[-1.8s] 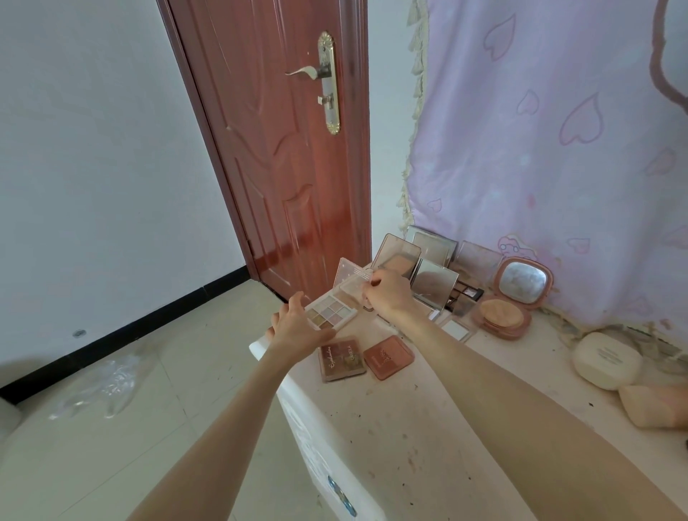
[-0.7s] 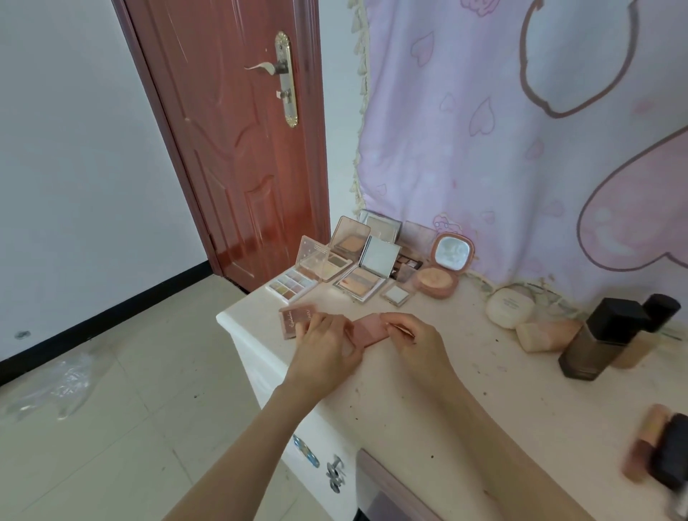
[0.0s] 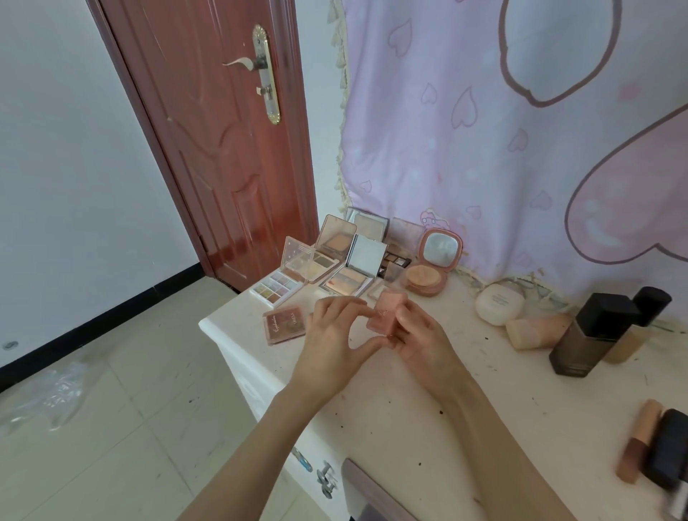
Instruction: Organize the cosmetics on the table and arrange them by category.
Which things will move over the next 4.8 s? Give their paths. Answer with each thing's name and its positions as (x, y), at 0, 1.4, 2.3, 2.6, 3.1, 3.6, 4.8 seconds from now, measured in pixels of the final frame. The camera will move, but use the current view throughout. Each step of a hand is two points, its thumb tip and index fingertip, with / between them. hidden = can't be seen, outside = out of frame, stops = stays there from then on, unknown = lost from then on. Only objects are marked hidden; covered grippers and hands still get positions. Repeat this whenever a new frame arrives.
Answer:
pink two-tone blush compact: (387, 312) (396, 329) (411, 308) stops
brown and red eyeshadow palette: (284, 324) (284, 324) (284, 324) (284, 324) (284, 324) (290, 324) (390, 327)
left hand: (391, 336)/(377, 307) (385, 286)/(370, 263) (410, 316)/(388, 304) (410, 314)/(386, 305) (382, 334)/(376, 315) (298, 338)/(291, 313) (397, 354)/(392, 306)
right hand: (392, 305)/(375, 298) (412, 303)/(405, 298) (434, 289)/(434, 287) (437, 287)/(436, 289) (428, 321)/(427, 312) (343, 358)/(342, 328) (400, 316)/(375, 310)

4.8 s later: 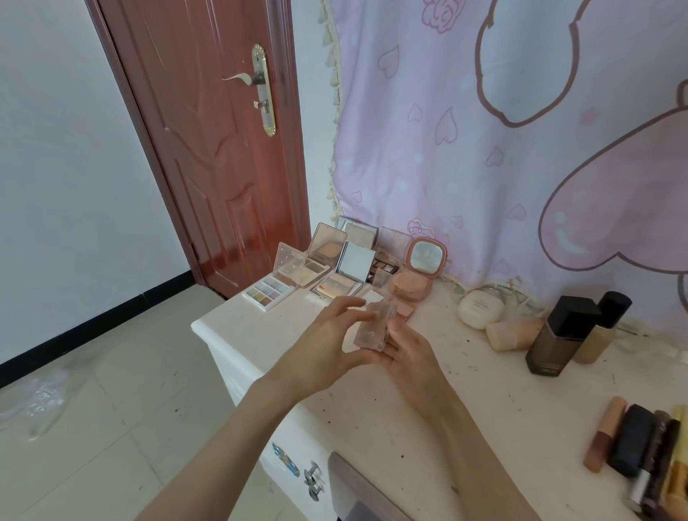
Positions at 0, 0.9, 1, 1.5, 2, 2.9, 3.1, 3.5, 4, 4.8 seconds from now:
brown and red eyeshadow palette: (375, 325) (372, 329) (373, 328) (369, 330) (363, 328) (355, 340) (351, 339) (314, 321) (306, 326) (293, 313)
left hand: (383, 352)/(378, 308) (383, 357)/(388, 301) (384, 356)/(386, 300) (382, 360)/(385, 306) (362, 319)/(369, 318) (354, 349)/(370, 329) (344, 329)/(358, 317) (312, 291)/(321, 292) (307, 277)/(317, 279) (299, 326)/(265, 295)
right hand: (385, 316)/(363, 311) (387, 319)/(358, 318) (388, 320)/(358, 318) (385, 321)/(354, 322) (354, 351)/(369, 304) (364, 342)/(352, 319) (359, 343)/(354, 316) (317, 332)/(327, 312) (328, 297)/(325, 301) (327, 297)/(318, 303)

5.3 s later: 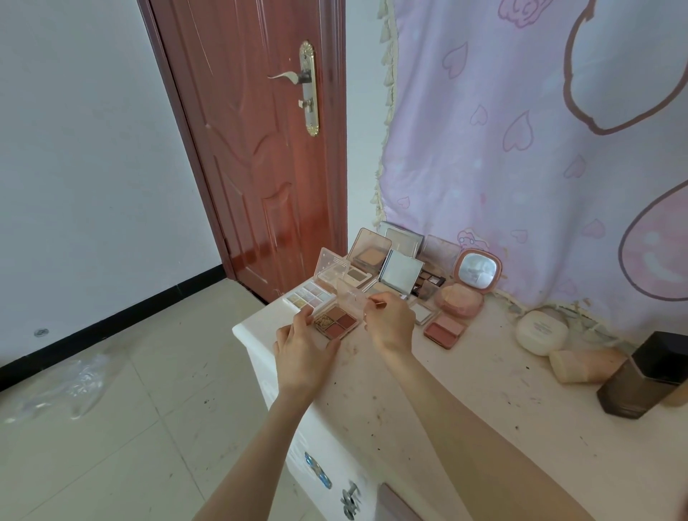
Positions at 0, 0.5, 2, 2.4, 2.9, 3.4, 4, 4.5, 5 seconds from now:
cream rounded bottle: (541, 332) (541, 332) (541, 332) (541, 332) (541, 332) (541, 332) (510, 345) (576, 355) (624, 396)
shiny gold domed cap: hidden hidden hidden hidden hidden hidden (554, 346) (608, 318) (598, 365)
dark square foundation bottle: (632, 389) (632, 389) (632, 389) (632, 389) (632, 389) (686, 381) outside stops
black square bottle cap: (663, 356) (663, 356) (663, 356) (663, 356) (663, 356) outside outside stops
left hand: (335, 332)/(307, 301) (335, 332)/(307, 310) (344, 341)/(325, 310) (474, 396)/(474, 360) (567, 384)/(563, 335) (613, 394)/(600, 356) (534, 358)/(524, 344) (583, 352)/(578, 340) (612, 389)/(644, 366)
right hand: (374, 301)/(365, 299) (370, 300)/(363, 299) (403, 316)/(403, 306) (529, 386)/(524, 358) (601, 381)/(651, 372) (655, 381)/outside (610, 393)/(599, 397) (614, 350)/(596, 344) (659, 370)/(599, 378)

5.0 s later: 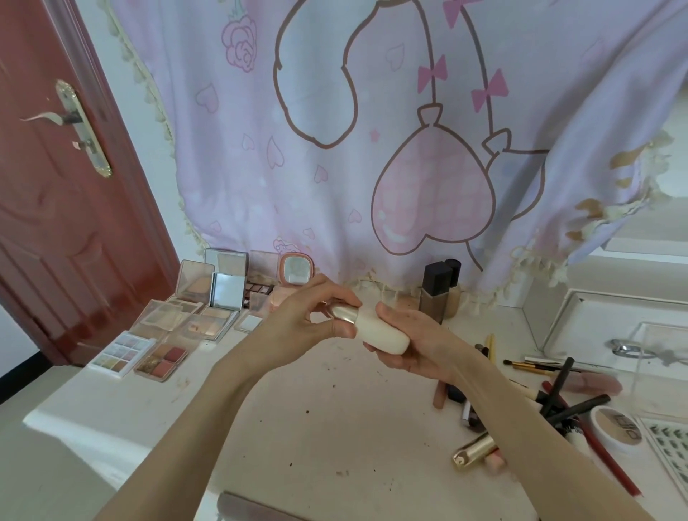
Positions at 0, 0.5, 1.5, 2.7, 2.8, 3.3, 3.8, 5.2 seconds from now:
cream rounded bottle: (382, 330) (378, 326) (369, 335) (321, 285) (318, 287) (325, 279) stops
shiny gold domed cap: (344, 314) (343, 308) (331, 313) (304, 322) (304, 321) (307, 320) (318, 303) hidden
left hand: (354, 327)/(361, 304) (345, 316)/(357, 296) (331, 322)/(337, 310) (313, 325)/(305, 319) (313, 325)/(305, 319) (314, 319)/(301, 315) (322, 302)/(310, 304) (327, 311)/(324, 295)
right hand: (374, 303)/(355, 323) (373, 305)/(359, 313) (361, 319)/(349, 330) (316, 292)/(325, 289) (318, 293)/(324, 288) (330, 289)/(334, 281) (337, 312)/(327, 314) (367, 319)/(369, 310)

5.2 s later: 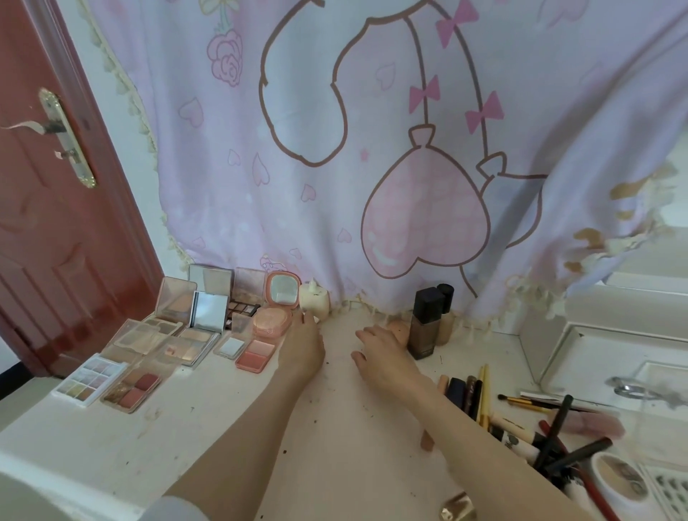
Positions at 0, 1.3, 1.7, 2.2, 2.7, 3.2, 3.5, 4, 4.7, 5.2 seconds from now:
peach cosmetic tube: (398, 331) (390, 331) (358, 358) (356, 344) (359, 320) (372, 326) (372, 322) (350, 327) stops
beige tube cap: hidden hidden (345, 378) (332, 355) (325, 341) (336, 340) (318, 343) (321, 340) (324, 338) (325, 332)
left hand: (313, 335)/(311, 318) (298, 338)/(312, 313) (338, 360)/(342, 351) (340, 354)/(326, 336) (310, 317)/(321, 329) (342, 348)/(334, 330) (320, 340)/(312, 331) (320, 342)/(307, 331) (316, 340)/(319, 323) (314, 351)/(310, 323)
right hand: (355, 346)/(357, 335) (358, 357)/(360, 340) (366, 365)/(355, 333) (371, 337)/(367, 357) (345, 317)/(344, 321) (359, 320)/(359, 325) (362, 322)/(363, 322) (350, 318)/(358, 319) (350, 338)/(362, 336) (356, 327)/(359, 319)

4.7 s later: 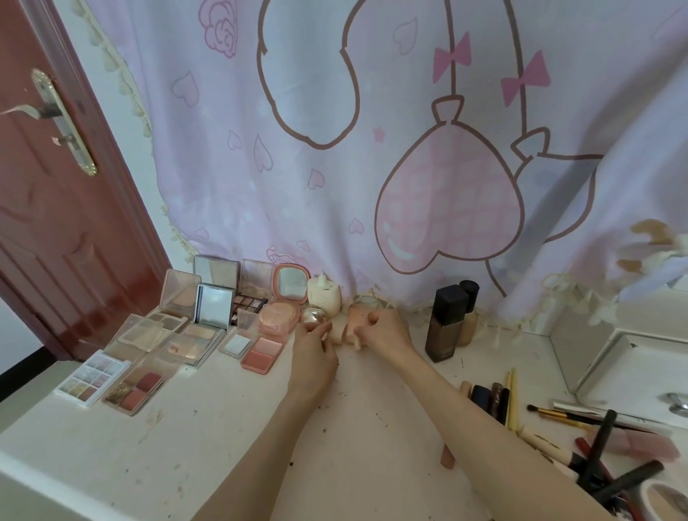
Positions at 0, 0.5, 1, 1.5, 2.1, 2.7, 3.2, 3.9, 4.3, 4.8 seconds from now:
dark square foundation bottle: (442, 337) (442, 337) (441, 335) (426, 326) (412, 432) (427, 369) (411, 330) (401, 303) stops
black square bottle cap: (449, 303) (449, 303) (449, 300) (439, 283) (354, 381) (332, 326) (361, 366) (363, 371) (360, 364) (362, 359)
left hand: (325, 339)/(329, 320) (323, 351)/(318, 320) (351, 382)/(333, 346) (332, 366)/(329, 350) (358, 356)/(358, 368) (324, 299)/(321, 327) (367, 374)/(354, 343) stops
right hand: (362, 336)/(374, 336) (369, 326)/(372, 317) (438, 342)/(472, 332) (415, 326)/(426, 321) (380, 410)/(367, 428) (404, 352)/(400, 368) (395, 318)/(405, 309) (406, 300)/(404, 279) (409, 300)/(411, 278) (369, 359)/(370, 355)

